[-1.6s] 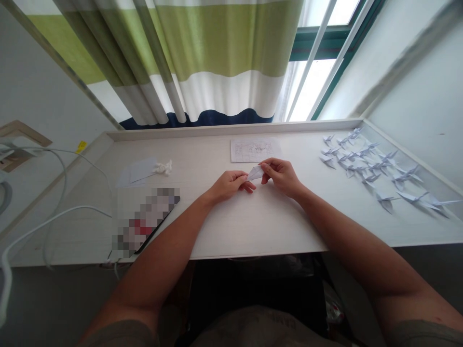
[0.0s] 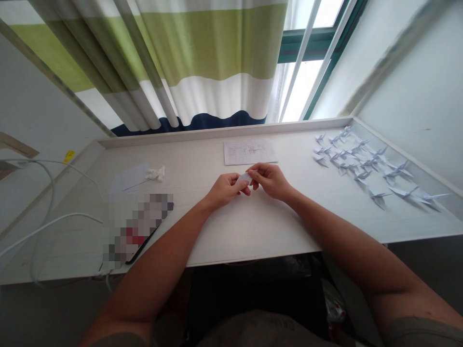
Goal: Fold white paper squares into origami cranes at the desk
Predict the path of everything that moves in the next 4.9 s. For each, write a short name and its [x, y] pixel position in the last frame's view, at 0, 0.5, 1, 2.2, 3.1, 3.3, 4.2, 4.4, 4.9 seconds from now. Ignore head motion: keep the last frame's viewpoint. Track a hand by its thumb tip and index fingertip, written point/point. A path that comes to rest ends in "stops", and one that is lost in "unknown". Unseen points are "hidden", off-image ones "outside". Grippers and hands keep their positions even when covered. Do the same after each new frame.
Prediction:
partly folded white origami paper: [245, 179] [246, 181] [249, 187] [252, 186] [251, 185] [251, 187] [252, 187] [252, 187] [254, 183]
left hand: [252, 182]/[249, 188] [249, 187]/[247, 178] [247, 190]/[251, 192] [251, 189]/[250, 193] [248, 186]/[252, 184] stops
right hand: [247, 172]/[247, 177] [248, 175]/[248, 180] [252, 186]/[248, 189] [255, 189]/[254, 193] [256, 186]/[257, 190] [255, 186]/[257, 190] [254, 186]/[258, 190] [255, 186]/[259, 190] [256, 185]/[251, 181]

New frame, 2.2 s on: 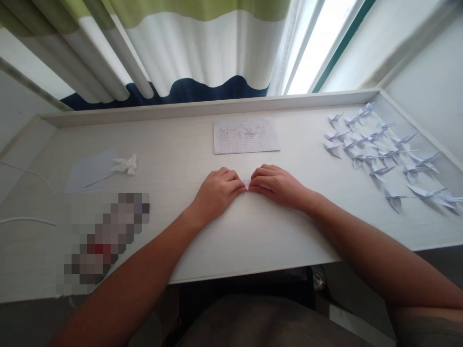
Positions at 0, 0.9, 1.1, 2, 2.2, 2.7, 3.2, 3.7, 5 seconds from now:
left hand: [245, 188]/[244, 192] [242, 184]/[246, 181] [243, 186]/[244, 186] [241, 183]/[244, 185] [240, 183]/[245, 183] [241, 182]/[242, 183] [242, 189]/[243, 188] [242, 188]/[244, 188] [235, 185]/[246, 186]
right hand: [250, 188]/[249, 192] [251, 184]/[252, 189] [250, 184]/[253, 188] [249, 183]/[254, 188] [250, 183]/[254, 188] [251, 183]/[246, 178] [254, 191]/[243, 189] [249, 179]/[245, 183] [253, 183]/[243, 185]

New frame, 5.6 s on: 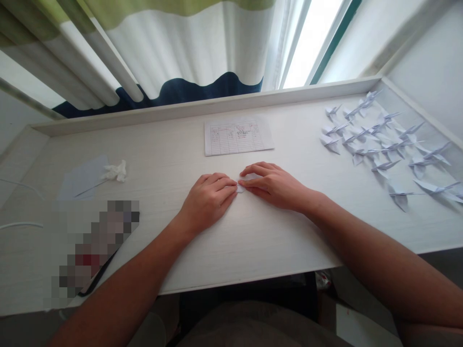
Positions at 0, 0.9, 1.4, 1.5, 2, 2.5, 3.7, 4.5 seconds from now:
right hand: [246, 187]/[237, 187] [243, 190]/[240, 192] [243, 184]/[245, 191] [243, 185]/[246, 191] [241, 185]/[246, 190] [244, 187]/[248, 190] [250, 184]/[247, 182] [246, 188]/[240, 191]

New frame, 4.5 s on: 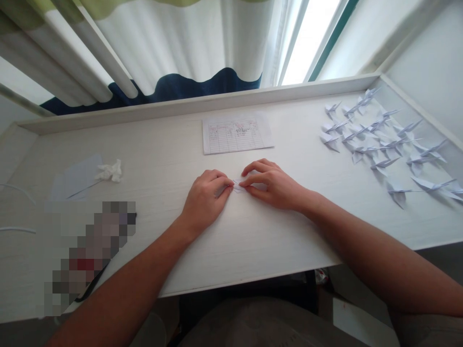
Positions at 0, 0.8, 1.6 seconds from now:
left hand: [230, 186]/[234, 188] [242, 202]/[240, 191] [240, 203]/[240, 195]

